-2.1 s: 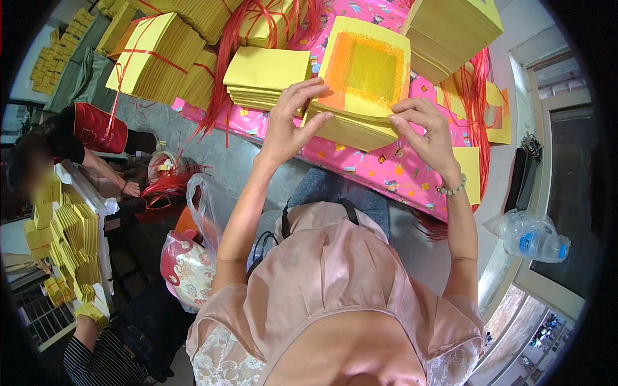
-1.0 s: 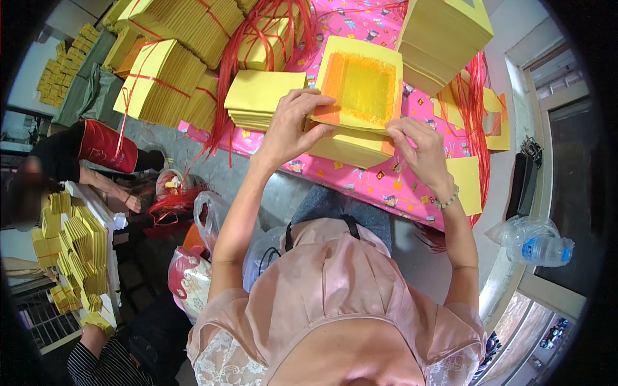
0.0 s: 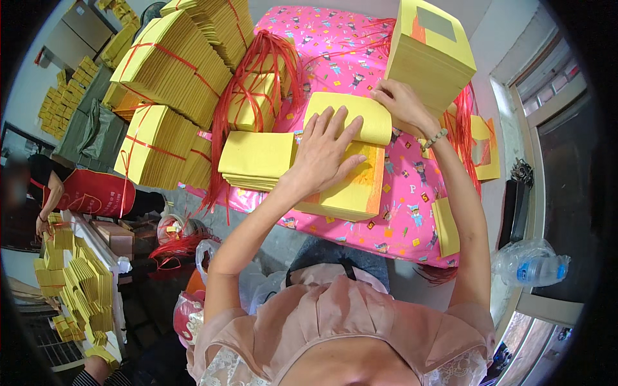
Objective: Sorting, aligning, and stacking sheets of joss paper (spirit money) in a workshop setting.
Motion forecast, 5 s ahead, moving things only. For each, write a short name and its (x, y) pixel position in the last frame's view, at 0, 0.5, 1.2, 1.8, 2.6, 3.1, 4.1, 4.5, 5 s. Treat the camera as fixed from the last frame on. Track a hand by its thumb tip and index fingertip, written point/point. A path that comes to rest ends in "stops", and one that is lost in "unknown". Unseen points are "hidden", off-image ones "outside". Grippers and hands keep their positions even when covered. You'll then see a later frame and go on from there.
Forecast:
bunch of gold-foil joss paper sheets: (350, 118) (350, 119) (350, 120) (346, 119) (348, 122) (349, 119) (275, 108) (261, 145) (268, 150)
left hand: (360, 156)/(359, 118) (361, 156)/(359, 118) (362, 159)/(358, 121) (360, 162)/(355, 124) (348, 172)/(345, 126) (340, 151)/(336, 115) (253, 118)/(241, 103) (239, 153)/(232, 144) (246, 153)/(242, 149)
right hand: (374, 90)/(380, 94) (350, 97)/(353, 99) (351, 100)/(351, 98) (359, 120)/(359, 101) (357, 185)/(359, 143) (365, 155)/(363, 135) (317, 101)/(318, 75) (282, 127)/(286, 122) (292, 138)/(296, 131)

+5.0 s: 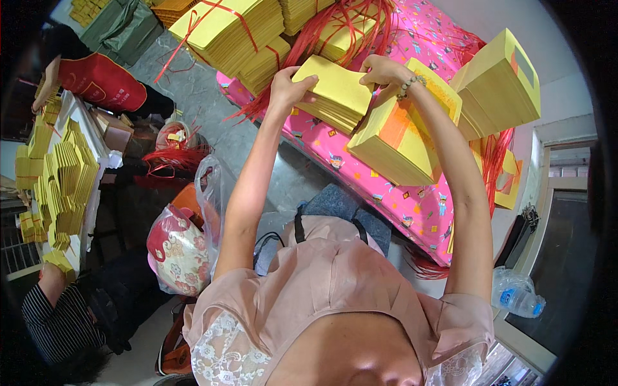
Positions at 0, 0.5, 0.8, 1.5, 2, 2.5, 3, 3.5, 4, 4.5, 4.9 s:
bunch of gold-foil joss paper sheets: (334, 84) (334, 82) (335, 83) (338, 83) (339, 84) (337, 83) (344, 83) (360, 74) stops
left hand: (317, 76)/(309, 71) (317, 79)/(307, 71) (317, 80)/(302, 67) (318, 76)/(297, 77) (317, 73)/(297, 64) (316, 74)/(297, 67) (309, 73)/(298, 58) (398, 39)/(395, 31) (456, 59)/(445, 70) (474, 60)/(455, 67) (467, 53)/(457, 67)
right hand: (363, 84)/(366, 80) (361, 85)/(368, 80) (361, 83)/(372, 79) (375, 111)/(384, 112) (369, 115)/(370, 117) (367, 114)/(369, 116) (372, 108)/(378, 113) (478, 139)/(476, 132) (487, 131)/(496, 127) (487, 128)/(493, 125) (496, 134)/(495, 125)

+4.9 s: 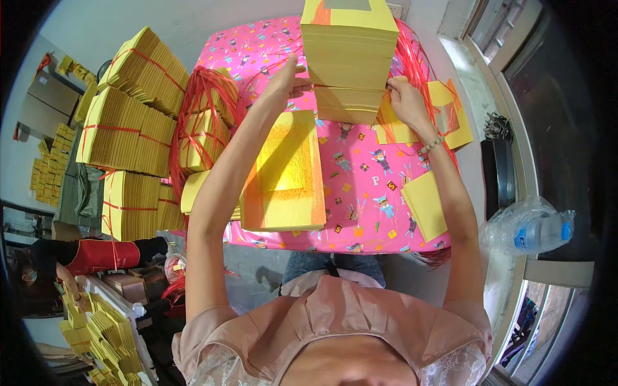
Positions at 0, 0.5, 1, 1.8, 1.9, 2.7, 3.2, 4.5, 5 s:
thick stack of silver-foil joss paper: (349, 39) (355, 37) (354, 27) (361, 36) (364, 38) (417, 131) (388, 159) (375, 163) (372, 169)
left hand: (293, 54)/(306, 70) (293, 41)/(311, 66) (299, 29)/(322, 56) (311, 25)/(336, 56) (312, 25)/(338, 57) (369, 162)/(369, 154) (337, 191)/(345, 186) (336, 253)/(325, 226) (316, 158)/(319, 148)
right hand: (393, 90)/(386, 81) (397, 89)/(386, 79) (377, 80)/(367, 78) (396, 26)/(373, 38) (398, 27)/(374, 36) (463, 158)/(447, 150) (425, 184)/(411, 178) (411, 195)/(399, 188) (416, 195)/(401, 189)

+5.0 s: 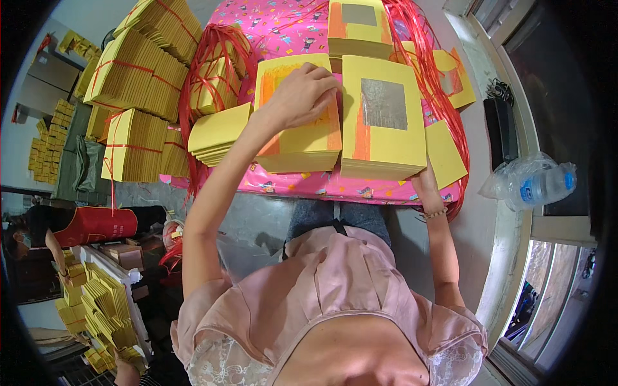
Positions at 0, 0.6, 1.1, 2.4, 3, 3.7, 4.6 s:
bunch of silver-foil joss paper sheets: hidden hidden (385, 107) (381, 105) (382, 105) (382, 90) (383, 80)
left hand: (331, 91)/(334, 84) (340, 110)/(337, 105) (367, 176)/(379, 146) (359, 154)/(353, 147) (358, 150)/(352, 147) (369, 130)/(375, 101) (392, 125)/(390, 81)
right hand: (422, 147)/(408, 142) (425, 149)/(413, 143) (426, 119)/(422, 109) (402, 154)/(404, 147) (403, 152)/(404, 147) (406, 95)/(408, 93) (380, 58)/(378, 59)

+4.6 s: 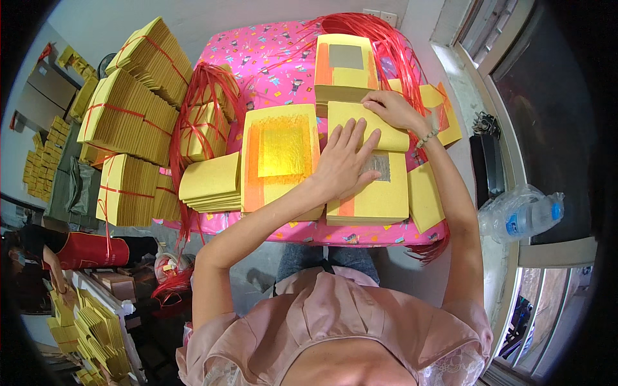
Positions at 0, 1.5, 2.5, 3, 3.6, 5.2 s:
bunch of silver-foil joss paper sheets: (369, 125) (365, 128) (367, 128) (363, 114) (437, 159) (426, 194)
left hand: (377, 174)/(376, 130) (374, 180)/(370, 136) (367, 161)/(361, 127) (370, 130)/(371, 118) (435, 221)/(453, 204) (419, 230)/(421, 205)
right hand: (366, 104)/(365, 103) (378, 180)/(381, 143) (384, 154)/(385, 136) (403, 135)/(399, 121) (455, 204)/(465, 174) (435, 204)/(448, 200)

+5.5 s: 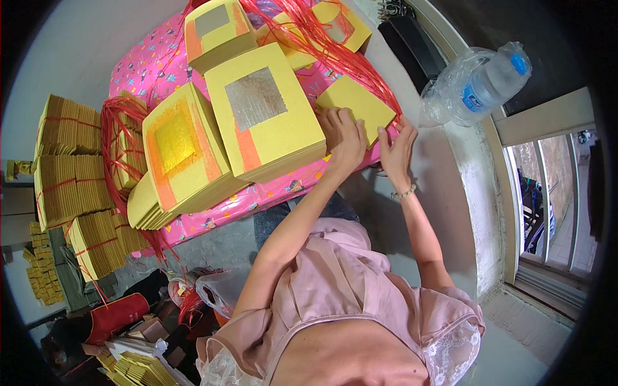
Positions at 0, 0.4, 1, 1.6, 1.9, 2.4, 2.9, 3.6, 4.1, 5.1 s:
bunch of silver-foil joss paper sheets: (356, 108) (358, 108) (359, 116) (351, 114) (353, 114) (327, 122) (316, 140) stops
small pile of folded yellow joss paper: (356, 113) (358, 113) (359, 122) (351, 119) (354, 119) (332, 129) (324, 144) stops
left hand: (359, 125)/(347, 110) (344, 109)/(314, 89) (362, 141)/(326, 119) (367, 165)/(336, 136) (371, 176)/(339, 144) (258, 204)/(249, 186) (199, 198)/(160, 201) (211, 199)/(171, 194) (205, 200)/(167, 195) (257, 175)/(248, 152)
right hand: (380, 129)/(400, 117) (375, 140)/(388, 126) (388, 131)/(392, 116) (383, 114)/(383, 101) (386, 113)/(386, 102) (339, 94)/(336, 74) (201, 67)/(201, 59) (197, 77)/(204, 74) (195, 80)/(201, 74) (298, 153)/(287, 127)

